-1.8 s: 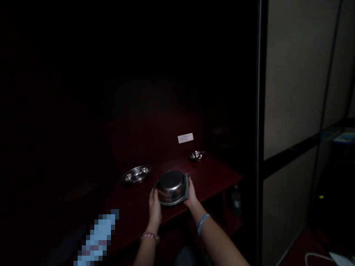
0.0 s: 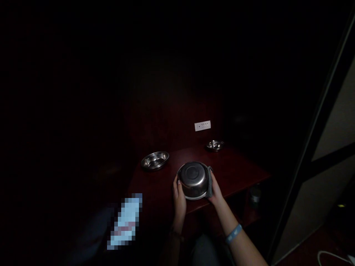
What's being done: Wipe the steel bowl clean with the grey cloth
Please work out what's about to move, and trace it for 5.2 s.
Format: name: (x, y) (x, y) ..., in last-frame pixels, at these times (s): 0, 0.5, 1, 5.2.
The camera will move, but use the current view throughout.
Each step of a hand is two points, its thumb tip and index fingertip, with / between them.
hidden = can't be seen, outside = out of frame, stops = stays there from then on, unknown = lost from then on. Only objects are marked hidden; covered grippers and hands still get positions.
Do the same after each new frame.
deep steel bowl: (194, 180) (191, 178) (188, 180) (176, 158)
grey cloth: (210, 183) (209, 181) (206, 178) (207, 153)
left hand: (178, 181)/(178, 175) (171, 182)/(170, 177) (171, 181)/(175, 178) (164, 161)/(168, 156)
right hand: (208, 169)/(200, 169) (207, 168)/(200, 170) (208, 169)/(201, 169) (209, 149)/(205, 145)

